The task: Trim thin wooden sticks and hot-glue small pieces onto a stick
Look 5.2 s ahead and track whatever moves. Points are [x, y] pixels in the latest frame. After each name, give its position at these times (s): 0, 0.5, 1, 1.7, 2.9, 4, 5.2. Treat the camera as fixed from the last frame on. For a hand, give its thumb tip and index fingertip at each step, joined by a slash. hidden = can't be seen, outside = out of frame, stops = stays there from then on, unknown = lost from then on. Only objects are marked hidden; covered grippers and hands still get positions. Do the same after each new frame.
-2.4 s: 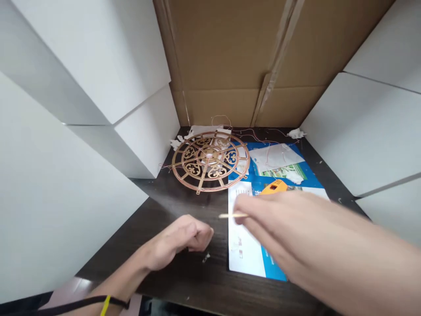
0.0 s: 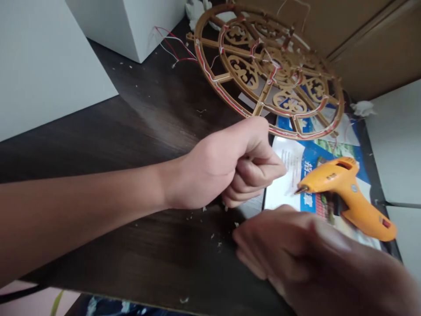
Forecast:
short wooden stick: [226, 208] [227, 208] hidden hidden hidden [231, 159] [240, 197]
long thin wooden stick: hidden hidden hidden [246, 315] [234, 281] [281, 216] [303, 220]
left hand: [272, 153]/[237, 164] [283, 156]/[236, 167] unknown

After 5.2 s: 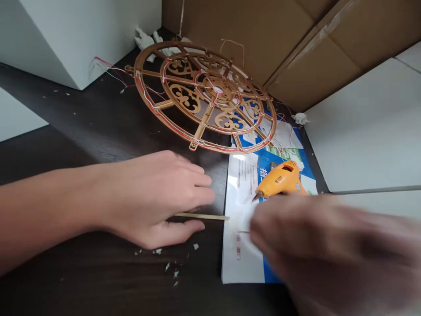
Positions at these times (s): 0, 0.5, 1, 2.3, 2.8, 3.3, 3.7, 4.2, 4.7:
short wooden stick: [197, 216] [193, 214] [213, 230] [193, 219] [180, 237] [194, 217] [196, 213] [192, 196] [193, 189]
long thin wooden stick: [245, 232] [229, 236] hidden [228, 279] [235, 247] [255, 300] [315, 293] [337, 287] [263, 263]
left hand: [196, 222]/[181, 218] [196, 213]/[184, 214] [211, 244]/[195, 230] [188, 192]/[169, 202] [165, 210]/[141, 241] [168, 211]/[175, 212] [173, 211]/[165, 216] [166, 193]/[171, 201] [177, 191]/[185, 185]
right hand: [344, 190]/[332, 259] [320, 196]/[292, 238] [315, 180]/[299, 229] [205, 205]/[212, 220] [217, 198]/[225, 214] [220, 265]/[248, 287] [253, 247]/[283, 275] [248, 239]/[296, 262] [205, 223]/[239, 239]

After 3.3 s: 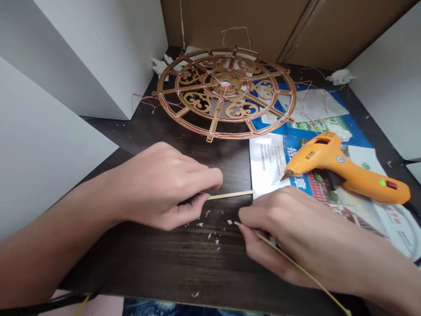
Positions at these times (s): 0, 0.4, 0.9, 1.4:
short wooden stick: [224, 196] [226, 194] [220, 180] [220, 175]
long thin wooden stick: [289, 262] [351, 252] [378, 247] [295, 231]
left hand: [202, 192]/[208, 193] [206, 193]/[201, 198] [199, 180]/[204, 186] [207, 178]/[213, 173]
right hand: [253, 234]/[282, 252] [280, 216]/[317, 240] [273, 209]/[333, 231] [233, 199]/[270, 214]

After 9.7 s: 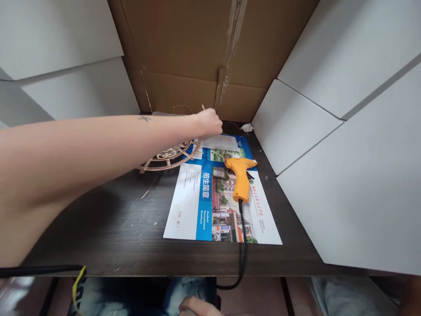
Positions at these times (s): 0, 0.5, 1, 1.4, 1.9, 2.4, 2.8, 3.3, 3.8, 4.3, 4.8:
short wooden stick: hidden hidden hidden hidden [90, 195] [91, 196] [96, 202] hidden hidden hidden hidden
long thin wooden stick: hidden hidden hidden [187, 260] [187, 269] [187, 278] [165, 180] hidden hidden hidden [167, 185]

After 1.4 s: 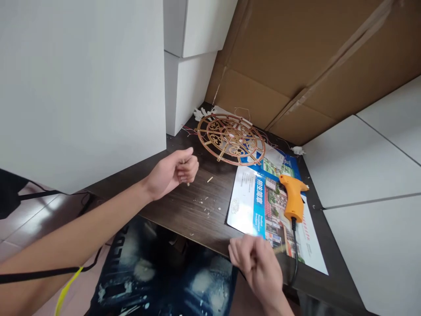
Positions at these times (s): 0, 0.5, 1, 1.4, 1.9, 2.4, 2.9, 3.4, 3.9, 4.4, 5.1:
short wooden stick: hidden [185, 162] [186, 163] [197, 171] hidden hidden hidden hidden hidden hidden hidden
long thin wooden stick: [279, 249] [285, 256] [293, 265] [260, 174] hidden hidden hidden [254, 178] hidden hidden hidden
left hand: [195, 148]/[177, 169] [185, 139]/[175, 159] [190, 139]/[179, 161] [201, 154]/[186, 164] [222, 169]/[203, 172] [218, 166]/[201, 169] [223, 163]/[203, 170] [220, 167]/[201, 173] [221, 168]/[202, 173] [226, 165]/[206, 171] [221, 166]/[204, 174]
right hand: [257, 239]/[245, 268] [283, 216]/[267, 244] [312, 268]/[269, 278] [245, 167]/[240, 171] [266, 169]/[259, 196] [255, 180]/[257, 201] [263, 170]/[257, 193] [262, 163]/[251, 190] [260, 174]/[264, 195] [262, 167]/[259, 190] [261, 168]/[259, 191]

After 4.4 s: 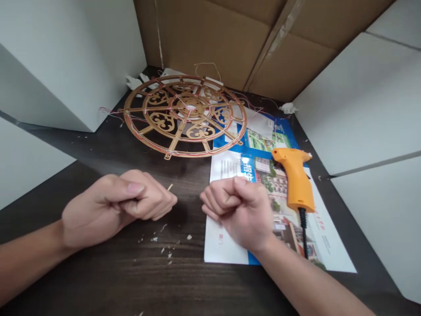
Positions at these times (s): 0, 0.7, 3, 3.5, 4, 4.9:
left hand: [157, 182]/[122, 203] [155, 182]/[119, 213] unknown
right hand: [237, 167]/[243, 200] [233, 173]/[243, 207] [236, 241]/[214, 252] [184, 220]/[208, 241] [194, 203]/[217, 250] [193, 204]/[206, 238]

